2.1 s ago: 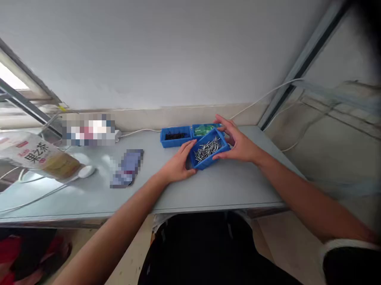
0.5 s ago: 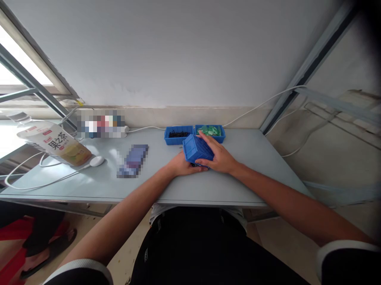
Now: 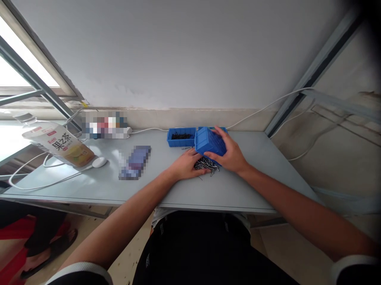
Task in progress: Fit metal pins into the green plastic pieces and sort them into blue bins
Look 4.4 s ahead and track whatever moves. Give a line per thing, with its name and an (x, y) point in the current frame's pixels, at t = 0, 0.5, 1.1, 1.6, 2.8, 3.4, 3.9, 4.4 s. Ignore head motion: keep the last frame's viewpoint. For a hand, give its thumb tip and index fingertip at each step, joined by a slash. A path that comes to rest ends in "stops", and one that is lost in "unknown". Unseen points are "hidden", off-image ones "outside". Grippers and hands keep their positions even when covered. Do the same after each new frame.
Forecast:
blue plastic bin: (209, 142) (246, 125) (251, 129) (248, 135) (242, 131) stops
blue plastic bin: (220, 131) (220, 131) (220, 131) (220, 131) (242, 143) (249, 150) (240, 145) (233, 143)
bunch of silver metal pins: (206, 165) (212, 163) (193, 156) (194, 152) (201, 159) (196, 159) stops
bunch of green plastic packets: (212, 133) (212, 133) (212, 133) (212, 133) (242, 141) (242, 152) (222, 155) (216, 158)
left hand: (210, 172)/(209, 156) (214, 179)/(220, 160) (224, 174)/(227, 166) (215, 171)/(220, 170) (196, 167)/(198, 149) (169, 176)/(175, 174) (173, 170)/(179, 168) (173, 170)/(179, 164)
right hand: (206, 156)/(214, 126) (256, 117)/(253, 109) (255, 137)/(258, 123) (250, 144)/(260, 124) (249, 151)/(246, 122) (255, 159)/(249, 122) (240, 153)/(235, 113) (232, 156)/(215, 122)

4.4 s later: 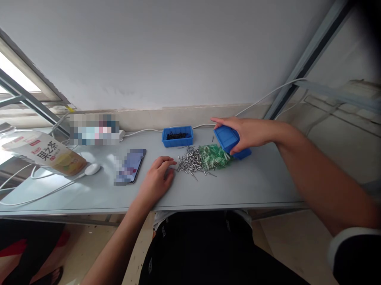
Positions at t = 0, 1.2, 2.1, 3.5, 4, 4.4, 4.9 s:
blue plastic bin: (231, 142) (216, 112) (212, 131) hidden (211, 134) stops
blue plastic bin: (177, 137) (177, 137) (179, 133) (218, 129) (216, 140) (206, 145) (193, 146)
bunch of green plastic packets: (214, 156) (227, 161) stops
bunch of black screws: (177, 135) (177, 135) hidden (213, 127) (214, 142) (199, 154) (197, 163)
left hand: (171, 171)/(176, 165) (172, 171)/(176, 164) (174, 136)/(172, 136) (193, 174)/(195, 174) (196, 172)/(186, 145) (198, 172)/(188, 145) (198, 172)/(195, 157)
right hand: (230, 153)/(211, 120) (219, 121)/(220, 104) (212, 133)/(208, 120) (228, 131)/(225, 108) (224, 149)/(216, 115) (211, 153)/(199, 122) (197, 157)/(180, 125)

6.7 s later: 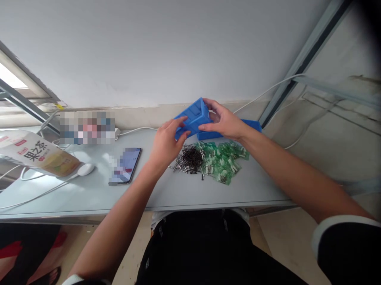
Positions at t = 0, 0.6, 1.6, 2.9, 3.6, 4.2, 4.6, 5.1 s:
blue plastic bin: (251, 127) (244, 127) (237, 128) (234, 127) stops
blue plastic bin: (192, 119) (172, 128) (172, 131) (168, 131) stops
small green plastic packet: hidden hidden hidden hidden hidden (210, 143) (203, 138) (206, 137)
left hand: (189, 133)/(188, 119) (172, 134)/(178, 130) (180, 137)/(183, 130) (185, 133)/(189, 131) (187, 138)/(191, 133) (199, 138)/(204, 133) (201, 143)/(200, 132) (199, 141)/(197, 131)
right hand: (202, 129)/(199, 97) (227, 133)/(224, 122) (222, 134)/(214, 128) (220, 135)/(213, 130) (213, 174)/(207, 157) (213, 145)/(213, 140) (204, 141)/(206, 133) (208, 140)/(210, 138)

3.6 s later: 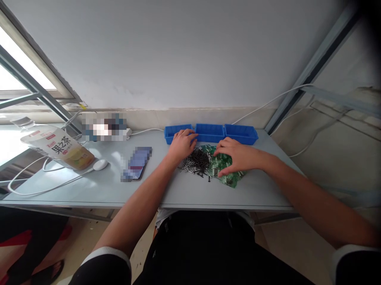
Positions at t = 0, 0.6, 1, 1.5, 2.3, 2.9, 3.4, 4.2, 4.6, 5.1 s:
small green plastic packet: hidden (219, 145) (212, 140) (216, 140) (217, 142) (213, 138) (213, 142) (211, 141) (212, 142) (209, 134)
left hand: (195, 140)/(199, 136) (208, 140)/(213, 136) (210, 145)/(209, 135) (208, 143)/(206, 134) (212, 147)/(213, 145) (208, 144)/(210, 142) (205, 146)/(210, 145) (207, 144)/(210, 142) (205, 145)/(210, 146) (204, 145)/(209, 139)
right hand: (220, 175)/(214, 159) (222, 148)/(221, 143) (213, 143)/(214, 136) (216, 143)/(219, 141) (216, 147)/(218, 142) (218, 145)/(220, 137) (220, 145)/(216, 145) (215, 147)/(216, 138) (218, 145)/(215, 145) (220, 148)/(211, 149)

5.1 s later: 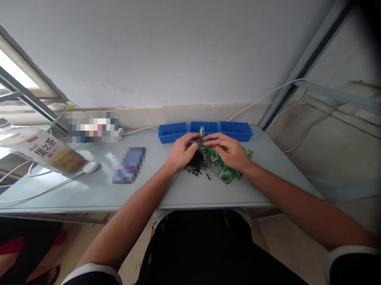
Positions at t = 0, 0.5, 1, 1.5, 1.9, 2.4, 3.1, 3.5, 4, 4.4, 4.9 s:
small green plastic packet: (202, 132) (188, 127) (179, 132) (178, 133) stops
single black screw: hidden hidden hidden hidden (201, 153) (204, 143) stops
left hand: (198, 143)/(203, 137) (184, 133)/(189, 127) (182, 139)/(180, 134) (189, 140)/(193, 137) (193, 142)/(197, 140) (201, 146)/(204, 145) (207, 147)/(207, 143) (205, 144)/(205, 142) (206, 144)/(205, 139) (203, 141)/(203, 138) (205, 145)/(206, 143)
right hand: (214, 145)/(204, 147) (215, 143)/(208, 147) (212, 145)/(205, 144) (200, 168)/(195, 159) (203, 156)/(200, 156) (208, 145)/(206, 144) (209, 146)/(209, 146) (211, 144)/(206, 137) (208, 146)/(209, 144) (209, 144)/(209, 140) (208, 144)/(209, 144)

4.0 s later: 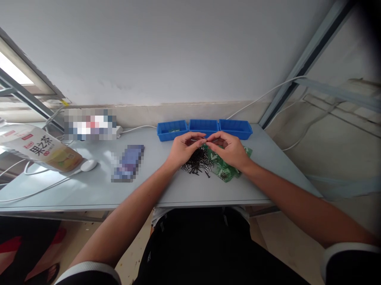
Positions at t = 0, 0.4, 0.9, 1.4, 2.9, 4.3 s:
left hand: (206, 143)/(205, 137) (203, 139)/(203, 137) (205, 143)/(206, 141) (204, 143)/(204, 128) (181, 136)/(188, 134) (201, 143)/(204, 140)
right hand: (208, 144)/(209, 142) (209, 142)/(209, 138) (208, 142)/(209, 142) (206, 144)/(206, 144) (220, 133)/(215, 133) (208, 141)/(208, 141)

